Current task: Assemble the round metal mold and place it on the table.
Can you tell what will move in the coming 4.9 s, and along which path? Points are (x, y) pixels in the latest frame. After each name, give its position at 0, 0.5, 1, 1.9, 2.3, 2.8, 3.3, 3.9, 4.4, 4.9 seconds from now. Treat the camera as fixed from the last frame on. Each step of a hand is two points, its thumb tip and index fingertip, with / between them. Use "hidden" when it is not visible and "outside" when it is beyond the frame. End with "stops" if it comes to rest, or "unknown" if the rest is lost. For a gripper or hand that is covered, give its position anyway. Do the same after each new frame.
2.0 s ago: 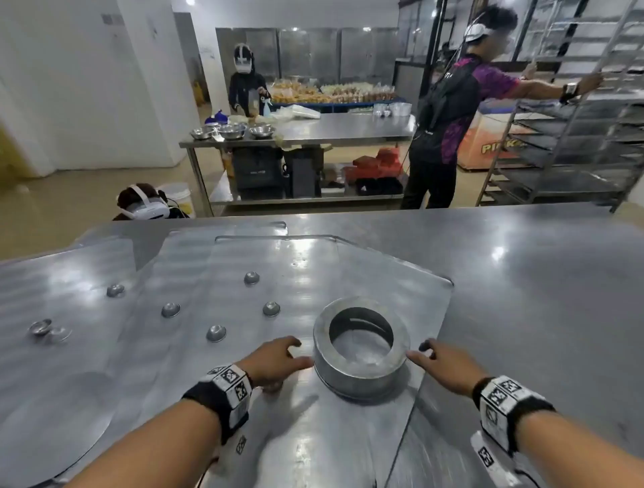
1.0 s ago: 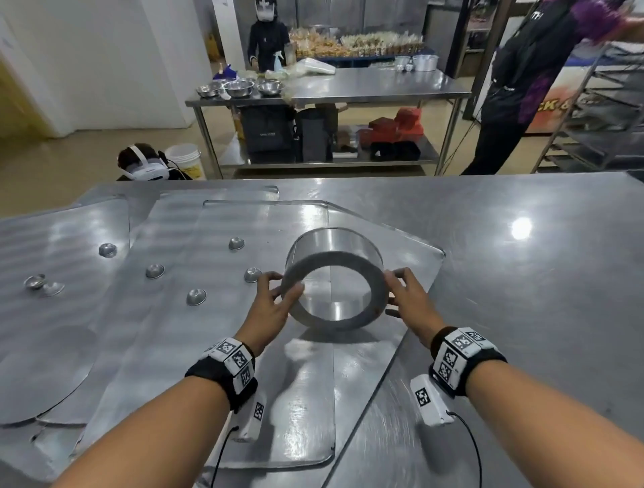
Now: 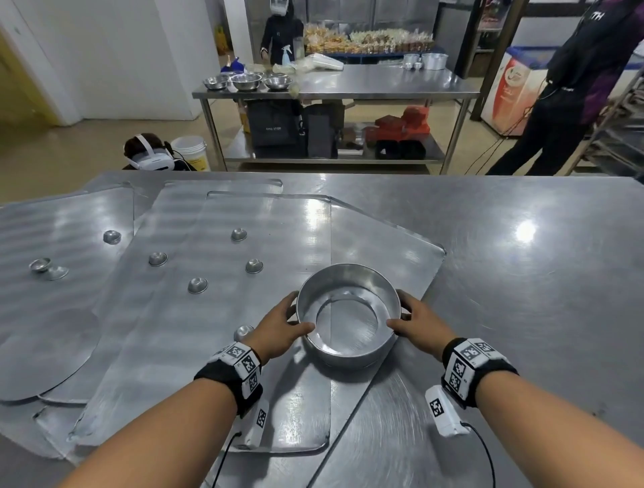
flat round metal disc: (47, 353) (47, 353) (47, 353) (47, 354) (46, 356) (29, 343) (1, 325) (23, 337) (91, 317) (238, 300)
left hand: (313, 327)/(309, 294) (270, 313)/(261, 302) (80, 351)/(75, 353) (1, 383)/outside outside outside outside outside (39, 333)/(26, 314) (191, 298)/(188, 279)
right hand: (390, 324)/(382, 298) (345, 287)/(350, 274) (148, 310)/(159, 303) (81, 340)/(105, 324) (80, 345)/(98, 330) (68, 330)/(84, 319) (55, 291)/(59, 307) (65, 315)/(72, 300) (130, 307)/(131, 282) (277, 303)/(282, 274)

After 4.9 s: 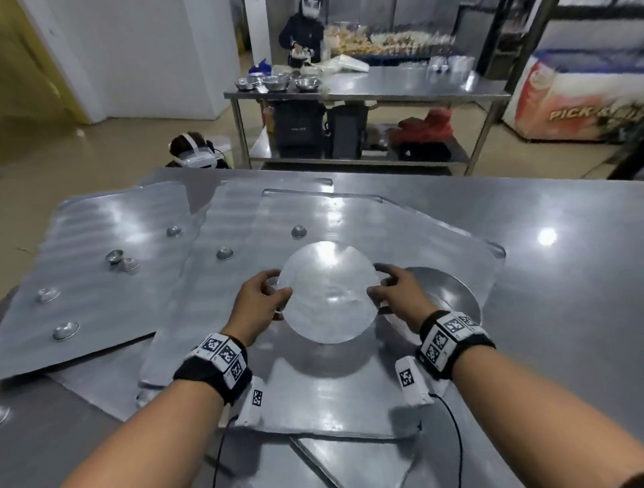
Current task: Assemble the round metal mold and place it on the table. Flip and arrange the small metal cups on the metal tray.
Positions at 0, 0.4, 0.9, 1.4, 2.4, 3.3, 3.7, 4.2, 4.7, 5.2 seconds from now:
round metal mold ring: (443, 299) (443, 299) (443, 299) (443, 299) (431, 309) (523, 370) (530, 383) stops
flat round metal disc: (329, 292) (419, 288) (438, 296) (428, 311) (457, 315) (550, 382) (550, 392) (543, 381) stops
left hand: (290, 288)/(283, 271) (379, 277)/(374, 259) (399, 280)/(400, 264) (393, 291)/(390, 286) (419, 310)/(420, 283) (504, 366)/(505, 334) (511, 372)/(500, 337) (488, 346)/(480, 330) (342, 337)/(340, 335) (249, 332)/(248, 328)
right hand: (370, 295)/(372, 268) (463, 293)/(463, 274) (479, 296)/(484, 288) (464, 304)/(465, 300) (509, 320)/(504, 292) (626, 403)/(620, 368) (628, 410)/(613, 382) (584, 345)/(579, 334) (412, 314)/(409, 309) (316, 327)/(322, 318)

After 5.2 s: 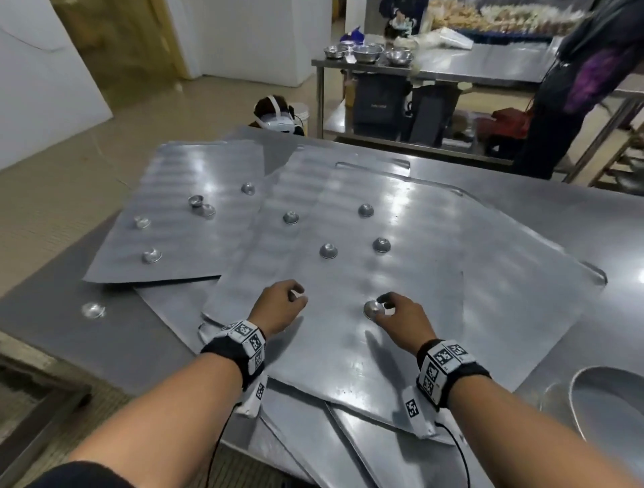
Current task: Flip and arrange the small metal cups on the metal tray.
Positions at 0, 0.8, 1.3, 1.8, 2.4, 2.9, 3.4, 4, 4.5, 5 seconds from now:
small metal cup: (373, 309) (372, 309) (373, 309) (374, 309) (363, 312) (363, 317) (353, 282) (351, 275) stops
small metal cup: (328, 251) (330, 252) (326, 257) (324, 274) (313, 284) (315, 288) (312, 271) stops
left hand: (305, 297)/(304, 293) (328, 261)/(332, 240) (327, 261)/(325, 255) (328, 280)/(329, 266) (317, 291)/(318, 270) (318, 299)/(319, 279) (314, 281)/(319, 263) (323, 275)/(326, 256) (355, 220)/(359, 202) (360, 216)/(363, 211)
right hand: (371, 310)/(377, 302) (367, 317)/(376, 301) (364, 314)/(377, 304) (362, 310)/(383, 296) (351, 313)/(367, 298) (350, 322)/(368, 306) (346, 285)/(355, 272) (342, 270)/(354, 260) (377, 246)/(387, 232) (378, 251)/(388, 245)

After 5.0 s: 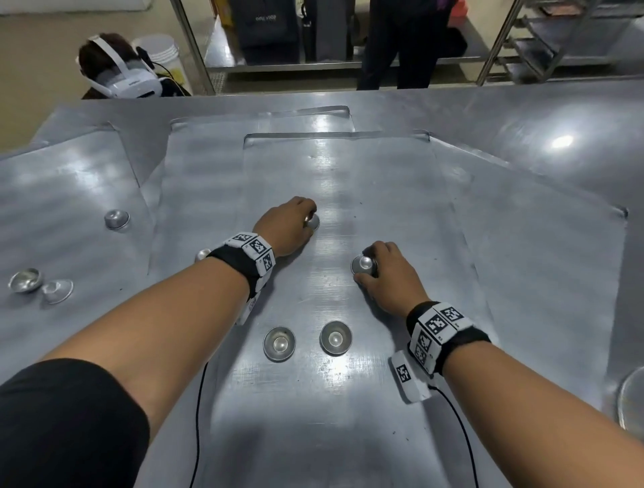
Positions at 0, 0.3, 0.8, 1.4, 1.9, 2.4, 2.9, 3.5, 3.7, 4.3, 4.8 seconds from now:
small metal cup: (312, 220) (295, 245) (258, 279) (254, 289) (274, 341) (261, 332) (255, 330) stops
small metal cup: (363, 266) (360, 273) (353, 288) (356, 293) (337, 336) (317, 330) (307, 324) stops
small metal cup: (203, 255) (203, 255) (203, 255) (203, 255) (203, 255) (203, 255) (203, 255) (214, 264) (214, 271) (204, 287) (209, 296)
left hand: (312, 223)/(312, 211) (298, 247)/(292, 242) (268, 290)/(262, 255) (269, 305)/(256, 281) (288, 361)/(282, 321) (277, 350)/(266, 313) (254, 311)/(239, 283) (210, 276)/(208, 257) (214, 279)/(210, 262) (213, 297)/(199, 264) (221, 308)/(206, 283)
right hand: (357, 275)/(367, 258) (350, 283)/(360, 255) (342, 300)/(355, 267) (341, 308)/(353, 285) (322, 356)/(335, 319) (301, 353)/(312, 311) (289, 346)/(301, 305) (289, 345)/(302, 307) stops

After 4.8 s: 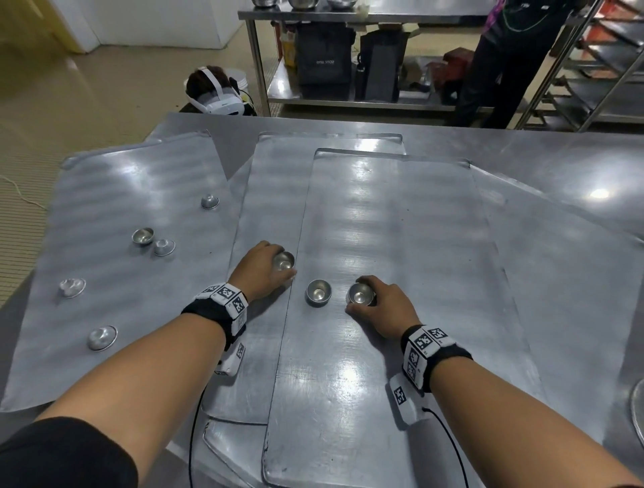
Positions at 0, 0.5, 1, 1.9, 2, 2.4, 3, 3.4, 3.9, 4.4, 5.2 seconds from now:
small metal cup: (361, 294) (365, 304) (369, 317) (255, 400) (239, 414) (167, 443) (127, 409) stops
small metal cup: (284, 262) (313, 283) (317, 300) (180, 456) (161, 483) outside (42, 475) (65, 463) stops
small metal cup: (32, 447) (32, 447) (32, 447) (32, 447) (32, 447) (32, 447) (32, 447) (32, 447) (36, 446) (47, 441) (25, 437)
left hand: (295, 270)/(283, 252) (327, 295)/(322, 275) (326, 312)/(317, 293) (205, 468)/(184, 451) outside/(166, 469) outside outside/(45, 453) (72, 477)/(65, 431) (21, 462)/(16, 431) (28, 460)/(26, 428) (19, 448)/(5, 428)
right hand: (345, 308)/(355, 283) (351, 318)/(361, 292) (357, 330)/(364, 305) (243, 423)/(248, 388) (228, 441)/(230, 405) (155, 474)/(159, 421) (112, 436)/(128, 389) (125, 427)/(135, 388) (101, 383)/(118, 361) (94, 352)/(88, 327) (94, 348)/(100, 329)

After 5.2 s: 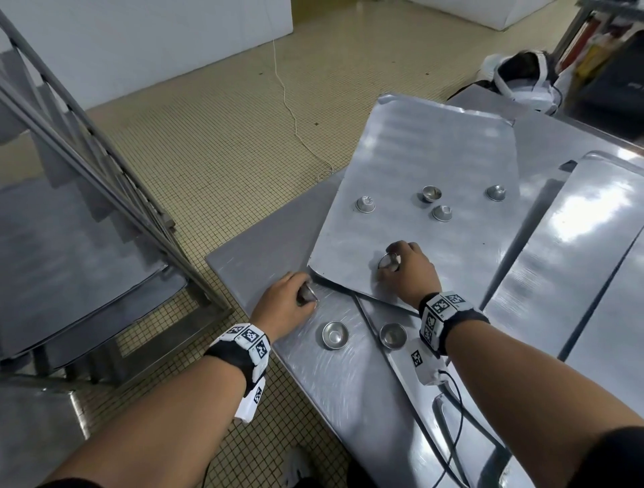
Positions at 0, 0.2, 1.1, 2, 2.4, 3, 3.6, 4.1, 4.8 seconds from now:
small metal cup: (306, 293) (309, 297) (325, 312) (337, 332) (357, 303) (368, 267) (369, 247) stops
small metal cup: (388, 263) (391, 270) (402, 295) (392, 332) (413, 309) (413, 280) (408, 257) stops
small metal cup: (364, 204) (364, 204) (364, 204) (364, 204) (364, 204) (364, 204) (364, 204) (364, 204) (382, 202)
left hand: (314, 302)/(311, 281) (315, 308)/(310, 286) (339, 332)/(329, 303) (343, 353)/(340, 329) (367, 324)/(361, 301) (372, 281)/(374, 257) (371, 265)/(376, 236) (368, 210)/(374, 190) (385, 206)/(384, 201)
right hand: (384, 266)/(389, 254) (383, 275)/(391, 259) (388, 306)/(398, 289) (378, 345)/(389, 318) (402, 321)/(412, 301) (405, 284)/(408, 279) (397, 260)/(408, 246) (436, 222)/(450, 219) (441, 212)/(446, 210)

